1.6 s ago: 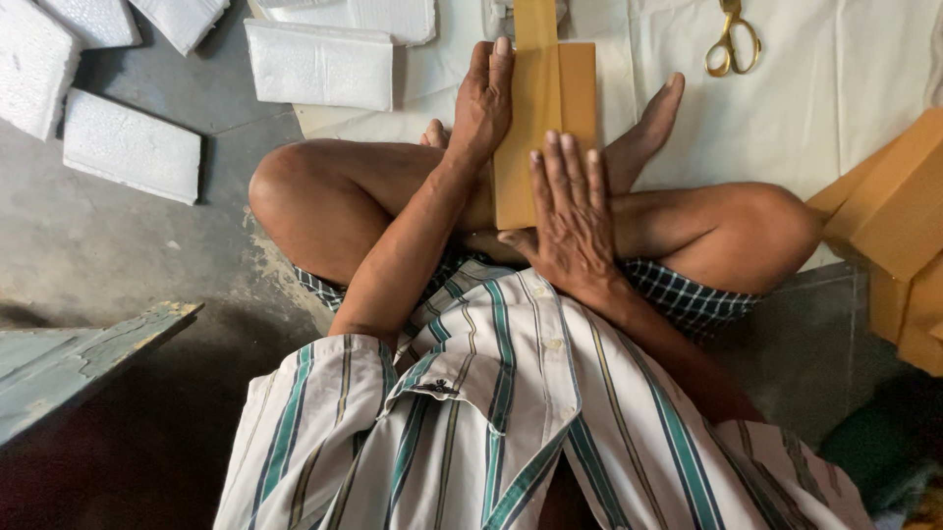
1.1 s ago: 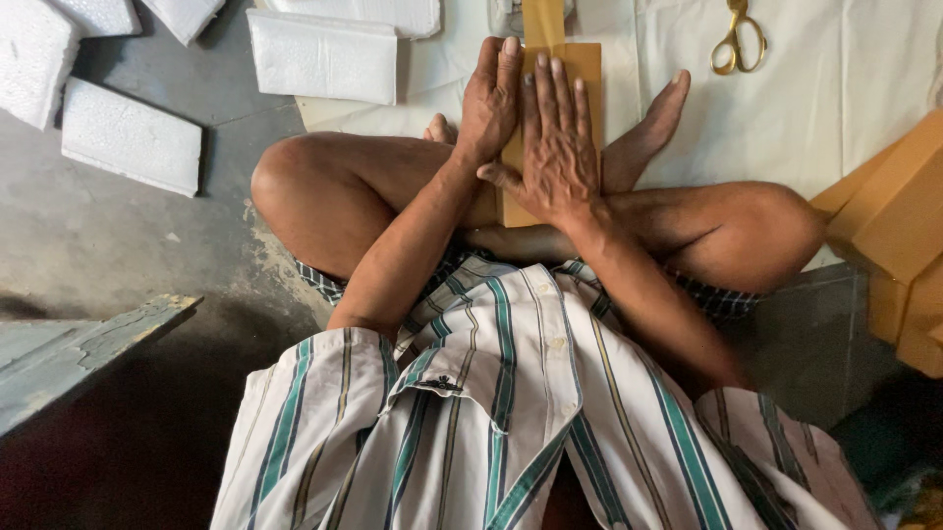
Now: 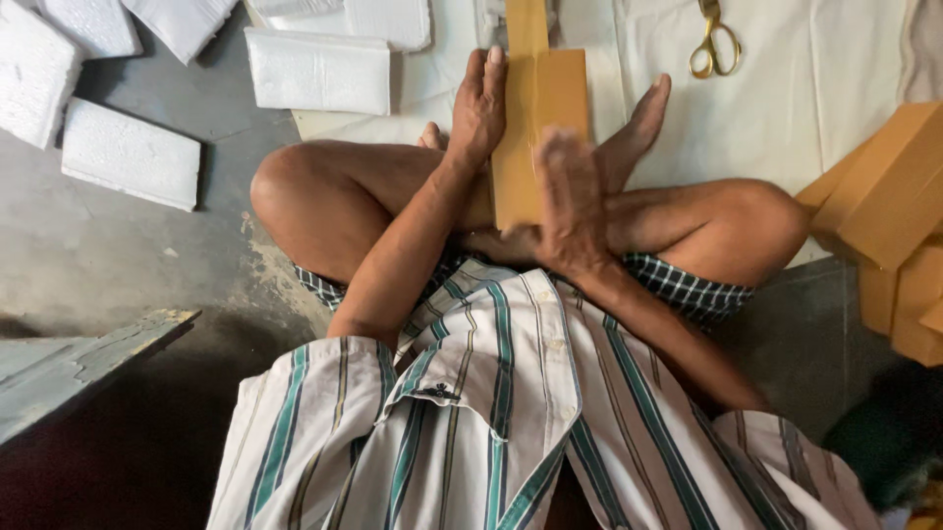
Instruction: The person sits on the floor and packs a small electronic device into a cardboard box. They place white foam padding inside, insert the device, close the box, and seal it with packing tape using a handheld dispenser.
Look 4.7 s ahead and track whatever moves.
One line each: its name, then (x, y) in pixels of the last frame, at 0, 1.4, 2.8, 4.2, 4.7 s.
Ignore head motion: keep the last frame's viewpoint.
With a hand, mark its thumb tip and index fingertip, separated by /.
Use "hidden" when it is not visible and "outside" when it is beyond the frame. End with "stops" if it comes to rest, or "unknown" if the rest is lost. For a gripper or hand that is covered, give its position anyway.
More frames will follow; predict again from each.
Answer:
small brown cardboard box: (541, 140) (534, 147) (543, 170) (528, 205) (531, 201)
strip of brown packing tape: (528, 37) (518, 19) (530, 25) (502, 115) (526, 97)
left hand: (497, 52)/(503, 67) (533, 42)/(528, 64) (539, 39)/(534, 68) (525, 66)/(502, 82) (543, 98)/(542, 108)
right hand: (510, 227)/(553, 138) (536, 140)/(551, 106) (548, 142)/(649, 93) (544, 147)/(553, 126) (530, 212)/(567, 165)

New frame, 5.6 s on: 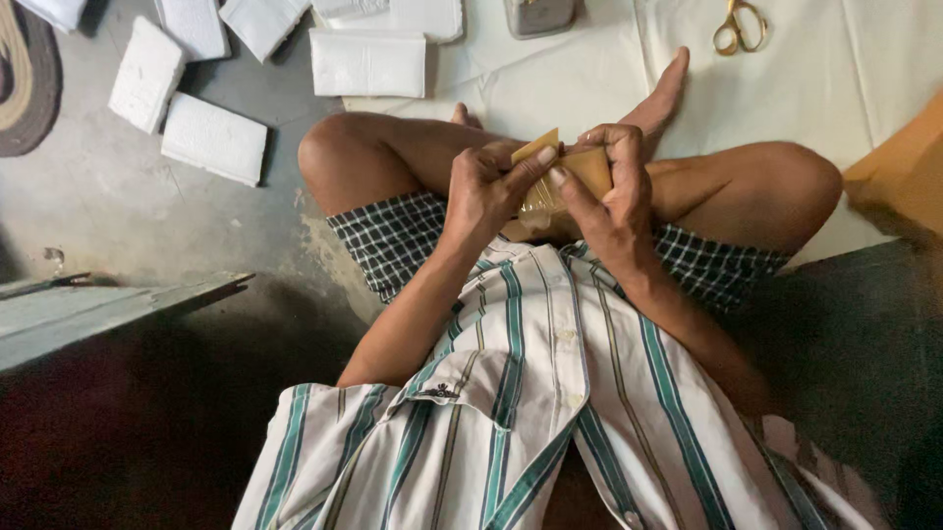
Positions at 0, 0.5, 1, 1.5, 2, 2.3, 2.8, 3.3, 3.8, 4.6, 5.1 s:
small brown cardboard box: (561, 191) (549, 227) (554, 252) (553, 247) (555, 246) (553, 243) (566, 233) (586, 142) (562, 145) (535, 188) (548, 188)
strip of brown packing tape: (536, 153) (529, 198) (545, 220) (550, 238) hidden hidden hidden hidden hidden hidden hidden
left hand: (554, 152)/(547, 160) (542, 200)/(525, 224) (538, 213)/(554, 230) (544, 238)/(554, 239) (545, 257)/(536, 209) (568, 316)/(557, 239) (551, 274)/(543, 214) (513, 222)/(484, 140) (493, 83)/(529, 65) (536, 70)/(546, 41) (519, 160)/(511, 109)
right hand: (562, 175)/(588, 142) (521, 263)/(582, 175) (537, 295)/(583, 211) (538, 293)/(557, 239) (535, 294)/(568, 240) (545, 309)/(585, 213) (569, 258)/(578, 178) (563, 192)/(598, 140) (577, 140)/(622, 67) (554, 179)/(571, 155) (585, 152)/(599, 135)

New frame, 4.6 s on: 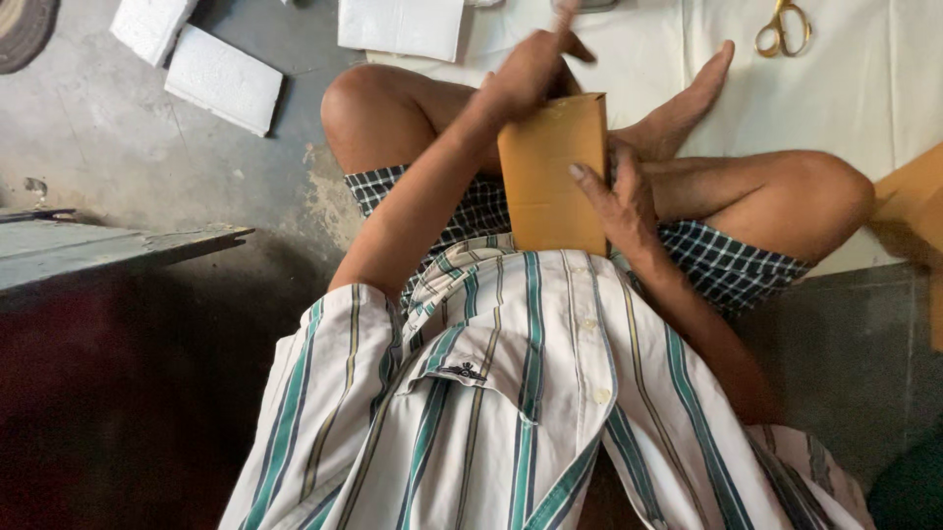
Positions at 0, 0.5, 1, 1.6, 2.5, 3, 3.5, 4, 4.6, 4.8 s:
small brown cardboard box: (556, 174) (568, 176) (570, 174) (619, 78) (623, 156) (616, 167) (616, 175) (621, 167) (580, 126) (567, 100)
left hand: (570, 48)/(583, 17) (543, 143)/(540, 87) (553, 173)/(538, 95) (586, 22)/outside (659, 127)/(595, 20) (490, 46)/(545, 52) (533, 126)/(550, 73) (447, 92)/(449, 66) (523, 131)/(552, 129) (531, 126)/(544, 114)
right hand: (578, 167)/(596, 143) (612, 142)/(625, 125) (589, 167)/(585, 138) (670, 89)/(715, 7) (651, 148)/(659, 105) (648, 154)/(644, 121) (646, 162)/(641, 135) (646, 166)/(645, 136) (600, 176)/(594, 164) (660, 134)/(682, 77)

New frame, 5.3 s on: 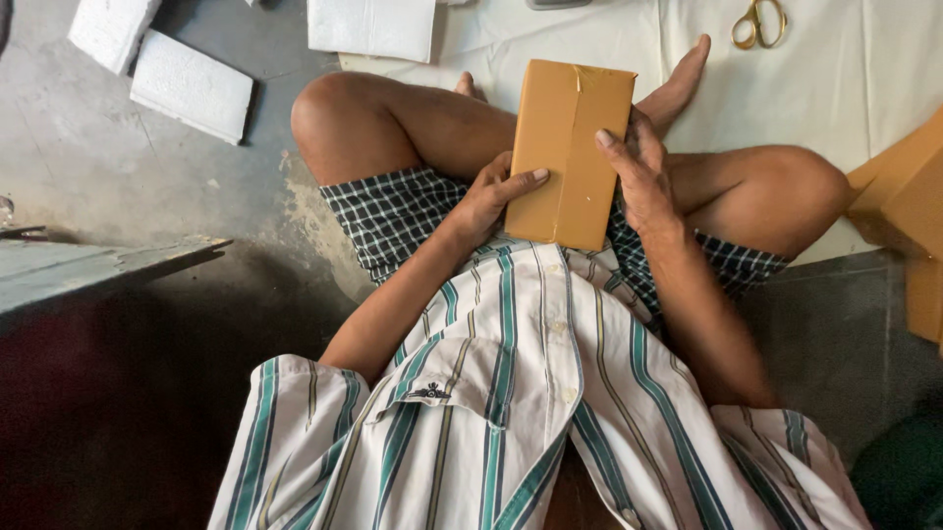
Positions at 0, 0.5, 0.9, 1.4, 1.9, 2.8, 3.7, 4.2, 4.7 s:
small brown cardboard box: (570, 155) (573, 153) (574, 152) (570, 167) (579, 175) (582, 153) (575, 150) (572, 159) (572, 161)
left hand: (540, 172)/(545, 157) (541, 167)/(547, 156) (539, 165)/(548, 161) (538, 210)/(542, 159) (542, 204)/(540, 143) (545, 129)/(555, 149) (537, 141)/(540, 142) (542, 155)/(538, 144) (538, 157)/(538, 132)
right hand: (603, 135)/(606, 103) (604, 133)/(609, 93) (604, 139)/(613, 94) (596, 187)/(615, 125) (592, 206)/(622, 144) (632, 117)/(629, 73) (613, 131)/(619, 80) (607, 143)/(622, 81) (608, 147)/(632, 78)

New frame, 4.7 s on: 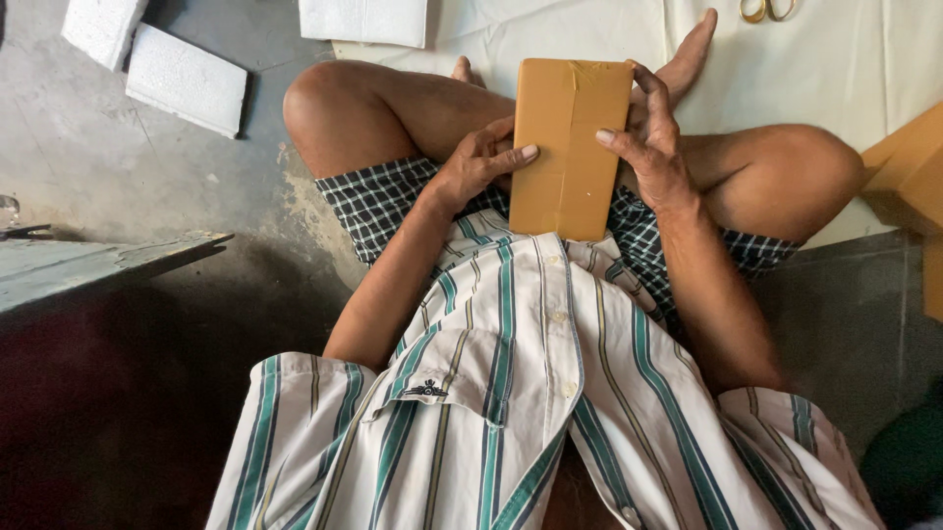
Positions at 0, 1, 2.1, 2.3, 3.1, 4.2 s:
left hand: (532, 150)/(534, 122) (503, 48)/(511, 51) outside outside outside (556, 114)/(529, 50)
right hand: (604, 138)/(629, 65) (625, 119)/(622, 82) unknown

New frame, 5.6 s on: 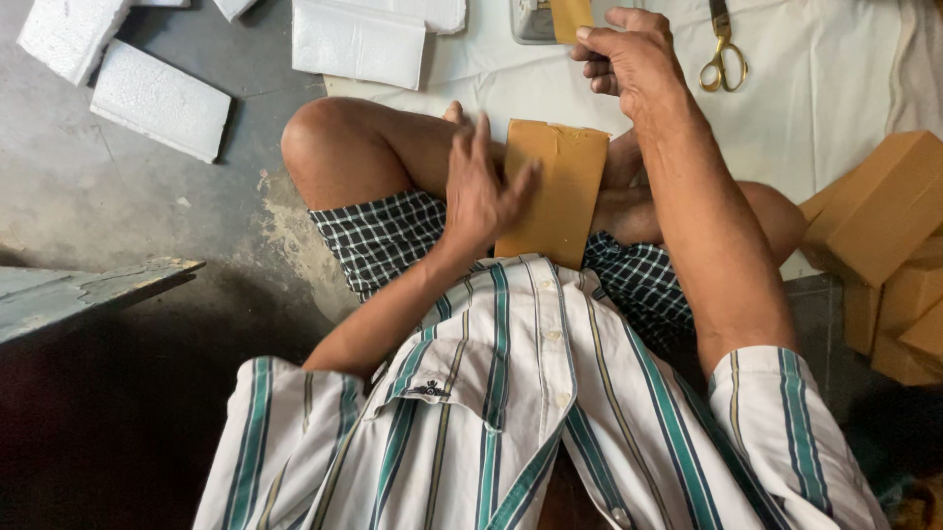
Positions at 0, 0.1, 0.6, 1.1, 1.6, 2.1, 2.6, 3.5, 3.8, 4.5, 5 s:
small brown cardboard box: (550, 191) (555, 191) (560, 189) (561, 188) (577, 168) (577, 180) (572, 144) (620, 106) (615, 94) (628, 69) (620, 45)
strip of brown packing tape: (572, 21) (574, 24) (569, 41) (574, 19) (580, 9) (582, 5) outside outside outside (606, 6) (602, 7)
left hand: (538, 165)/(480, 111) (538, 192)/(489, 135) (529, 207)/(504, 161) (549, 224)/(622, 196) (622, 227)/(651, 119) (611, 191)/(548, 137) (583, 93)/(558, 106) (569, 53)/(578, 37) (562, 43)/(571, 29) (553, 47)/(567, 52) (545, 38)/(563, 49)
right hand: (586, 34)/(613, 11) (589, 33)/(614, 10) (577, 60)/(601, 43) (590, 15)/(592, 18) outside outside/(603, 2) outside/(617, 1) (623, 23)/outside (627, 33)/(654, 3) (633, 41)/(657, 12) (623, 39)/outside

